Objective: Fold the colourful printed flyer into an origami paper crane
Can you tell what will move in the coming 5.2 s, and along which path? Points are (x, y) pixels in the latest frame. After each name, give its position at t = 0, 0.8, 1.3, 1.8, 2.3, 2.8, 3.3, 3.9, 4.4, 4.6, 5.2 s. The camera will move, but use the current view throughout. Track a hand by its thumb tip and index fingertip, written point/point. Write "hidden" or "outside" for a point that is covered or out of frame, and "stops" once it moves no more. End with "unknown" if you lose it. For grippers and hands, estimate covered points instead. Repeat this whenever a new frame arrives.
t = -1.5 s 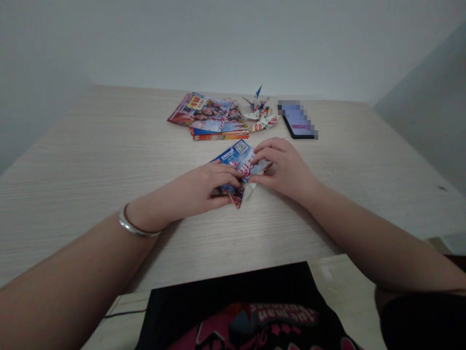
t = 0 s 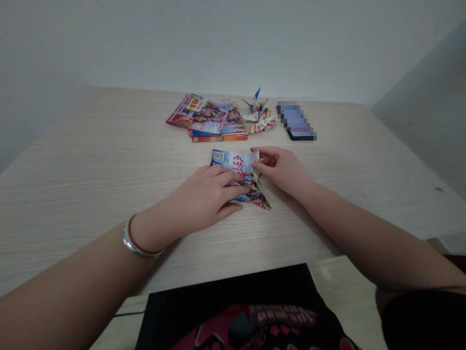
colourful printed flyer, partly folded: (239, 176) (238, 174) (237, 171) (240, 164) (240, 173) (242, 170) (242, 167) (250, 170) (246, 164) (245, 169) (241, 172)
left hand: (241, 207)/(249, 194) (240, 199)/(246, 192) (239, 195)/(243, 189) (238, 185)/(234, 182) (240, 183)/(246, 156) (233, 175)/(241, 131) (234, 173)/(233, 160) (248, 178)/(255, 159) (238, 170)/(246, 161) (241, 174)/(248, 163) (241, 176)/(246, 169)
right hand: (252, 165)/(248, 153) (252, 168)/(259, 169) (251, 170)/(258, 170) (252, 171)/(257, 168) (252, 176)/(258, 173) (252, 183)/(243, 166) (251, 175)/(244, 166) (258, 168)/(246, 163) (254, 167)/(249, 162) (251, 172)/(246, 168) (249, 172)/(244, 169)

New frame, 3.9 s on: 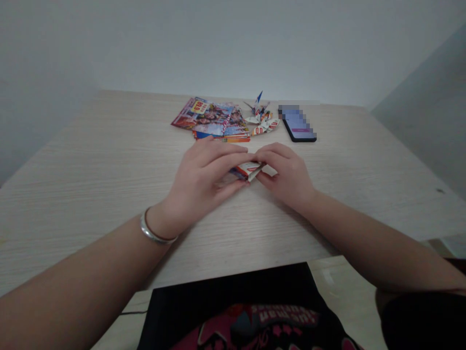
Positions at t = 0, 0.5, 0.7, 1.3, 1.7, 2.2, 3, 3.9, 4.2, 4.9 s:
colourful printed flyer, partly folded: (249, 170) (245, 165) (244, 169) (240, 172) (241, 176) (241, 176) (241, 174) (244, 173) (244, 171) (241, 161)
left hand: (247, 178)/(253, 160) (237, 171)/(244, 162) (240, 174)/(247, 164) (240, 176)/(245, 170) (237, 176)/(240, 177) (241, 179)/(238, 183) (240, 177)/(235, 179) stops
right hand: (256, 169)/(246, 164) (252, 168)/(248, 163) (250, 172)/(245, 169) (247, 172)/(243, 170) (242, 179)/(237, 175) (244, 176)/(242, 178) (245, 174)/(244, 176) (252, 172)/(250, 176) stops

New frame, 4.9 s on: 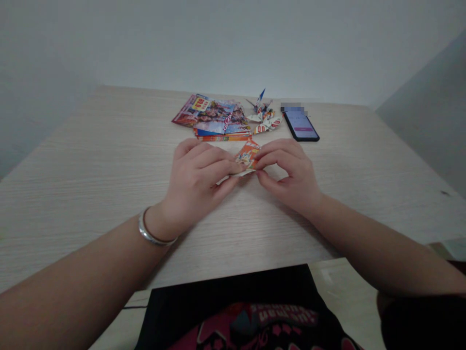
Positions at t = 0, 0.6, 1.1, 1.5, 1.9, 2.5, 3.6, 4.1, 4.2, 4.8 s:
colourful printed flyer, partly folded: (247, 159) (251, 159) (247, 164) (251, 172) (253, 178) (252, 184) (244, 176) (244, 172) (244, 172) (247, 170)
left hand: (243, 173)/(242, 175) (221, 163)/(230, 162) (235, 170)/(247, 146) (240, 202)/(240, 195) (249, 237)/(262, 188) (249, 235)/(255, 194) (241, 197)/(249, 188) (240, 198)/(251, 199) (241, 199)/(248, 203) (243, 195)/(255, 200)
right hand: (259, 171)/(257, 172) (265, 163)/(266, 138) (270, 151)/(270, 147) (279, 159)/(278, 156) (271, 160)/(263, 150) (263, 166)/(261, 153) (261, 174)/(253, 170) (254, 164)/(256, 144) (253, 166)/(257, 143) (254, 165)/(264, 165)

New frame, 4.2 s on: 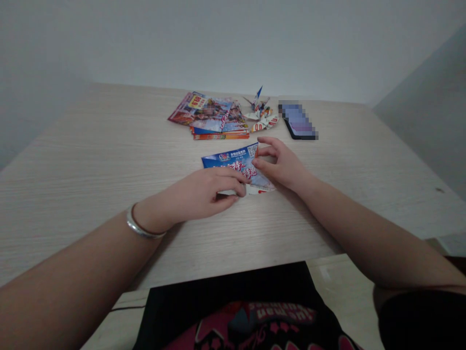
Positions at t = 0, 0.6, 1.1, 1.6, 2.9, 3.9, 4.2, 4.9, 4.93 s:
colourful printed flyer, partly folded: (241, 169) (244, 167) (245, 155) (243, 163) (238, 168) (238, 167) (236, 157) (235, 168) (235, 168)
left hand: (238, 196)/(245, 200) (240, 192)/(252, 197) (239, 190)/(255, 175) (240, 204)/(256, 197) (247, 193)/(244, 132) (238, 182)/(244, 132) (241, 177)/(241, 139) (239, 176)/(233, 167) (238, 175)/(232, 167)
right hand: (250, 163)/(254, 141) (251, 163)/(261, 163) (262, 150)/(268, 148) (257, 161)/(260, 156) (253, 168)/(260, 157) (261, 168)/(256, 173) (248, 175)/(247, 163) stops

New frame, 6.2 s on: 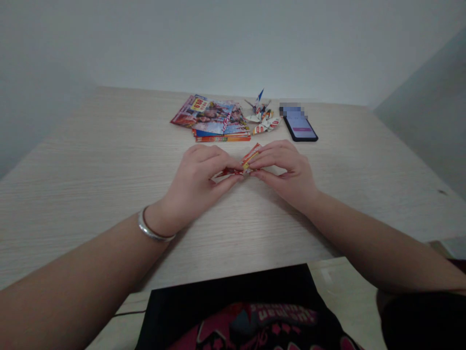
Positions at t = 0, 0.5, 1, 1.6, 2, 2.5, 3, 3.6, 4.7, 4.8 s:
left hand: (245, 174)/(241, 174) (241, 171)/(229, 179) (243, 174)/(232, 179) (240, 173)/(229, 181) (242, 175)/(236, 178) (246, 176)/(238, 179) (246, 176)/(238, 181) (245, 177)/(235, 181) (244, 192)/(252, 173) (245, 197)/(253, 181)
right hand: (248, 173)/(247, 172) (249, 175)/(247, 176) (250, 173)/(250, 175) (248, 176)/(251, 177) (250, 177)/(251, 176) (250, 175)/(252, 177) (255, 170)/(256, 170) (257, 168)/(257, 169) (266, 157)/(266, 148) (267, 156)/(267, 149)

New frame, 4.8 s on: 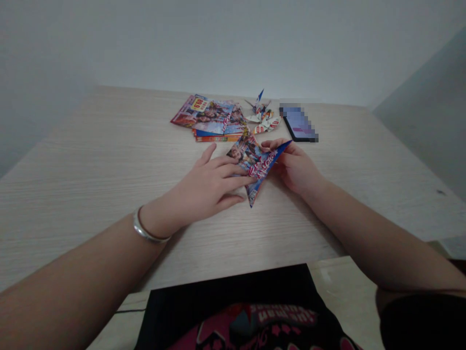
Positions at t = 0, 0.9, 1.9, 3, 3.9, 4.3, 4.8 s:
colourful printed flyer, partly folded: (253, 166) (250, 168) (246, 175) (245, 178) (247, 180) (245, 182) (248, 190)
left hand: (244, 197)/(253, 181) (245, 197)/(249, 187) (242, 202)/(242, 199) (238, 197)/(251, 179) (243, 202)/(251, 178) (249, 221)/(247, 160) (247, 202)/(243, 143)
right hand: (267, 156)/(266, 149) (253, 165)/(249, 146) (255, 169)/(249, 153) (254, 163)/(254, 160) (256, 164)/(252, 156) (255, 167)/(254, 161) (254, 167)/(255, 164)

